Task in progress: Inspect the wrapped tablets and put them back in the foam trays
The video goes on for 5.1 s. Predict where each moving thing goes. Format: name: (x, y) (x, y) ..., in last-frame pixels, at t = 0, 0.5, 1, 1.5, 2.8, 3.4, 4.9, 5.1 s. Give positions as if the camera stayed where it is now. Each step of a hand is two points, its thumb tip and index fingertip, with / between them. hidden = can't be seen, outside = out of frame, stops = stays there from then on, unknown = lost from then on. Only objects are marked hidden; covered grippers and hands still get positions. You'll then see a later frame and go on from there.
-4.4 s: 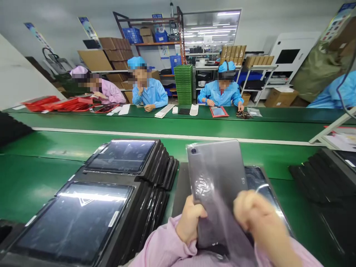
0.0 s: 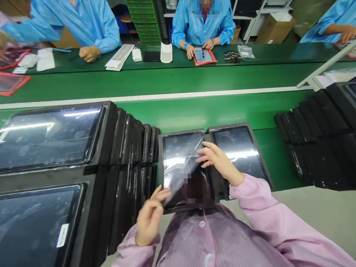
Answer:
gray tablet in plastic wrap: (185, 167) (185, 167) (185, 167) (185, 167) (185, 167) (185, 167) (215, 151) (223, 160)
gray tablet in plastic wrap: (239, 157) (239, 157) (239, 157) (239, 157) (239, 157) (234, 162) (214, 132) (221, 149)
left hand: (159, 204)/(160, 207) (171, 211)/(177, 211) (216, 176)/(209, 167) (233, 181)/(225, 184) (218, 192)/(218, 195) (220, 191)/(222, 194) (182, 177)/(175, 171) (200, 186)/(187, 172)
right hand: (202, 149)/(201, 144) (211, 220)/(206, 229) (271, 168)/(261, 162) (277, 163)/(267, 160) (239, 169)/(231, 166) (248, 154)/(249, 152) unknown

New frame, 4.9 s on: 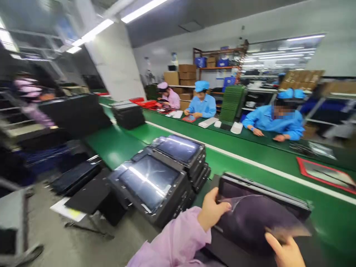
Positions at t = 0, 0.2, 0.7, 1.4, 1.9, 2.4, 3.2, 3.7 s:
gray tablet in plastic wrap: (261, 206) (268, 217) (268, 243) (260, 244) (254, 237) (255, 232) (257, 239) (256, 234)
gray tablet in plastic wrap: (264, 193) (268, 209) (265, 233) (280, 251) (259, 243) (259, 237) (262, 247) (262, 240)
left hand: (231, 206)/(225, 201) (245, 217)/(234, 206) (242, 234)/(243, 216) (246, 195)/(247, 196) (254, 185)/(255, 180) (255, 186)/(256, 180) (260, 195)/(257, 178) (250, 238)/(251, 212)

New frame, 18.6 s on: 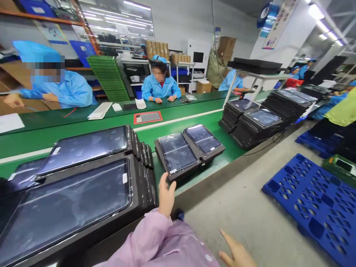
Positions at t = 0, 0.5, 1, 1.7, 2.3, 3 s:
clear plastic tablet wrap: (176, 154) (176, 154) (176, 154) (187, 145) (190, 145) (201, 149)
right hand: (224, 253)/(218, 230) (225, 156)/(224, 156) (209, 137)/(209, 138) (208, 137)/(206, 138) (191, 131)/(189, 131) (210, 135)/(204, 137)

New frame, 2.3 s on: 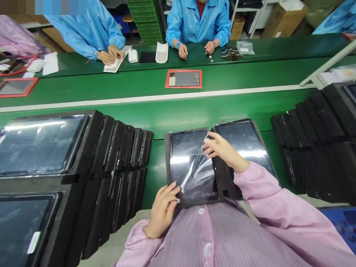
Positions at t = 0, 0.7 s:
clear plastic tablet wrap: (194, 167) (205, 193)
left hand: (172, 201)/(174, 202) (192, 183)/(192, 175)
right hand: (205, 141)/(206, 135) (236, 178)/(223, 166)

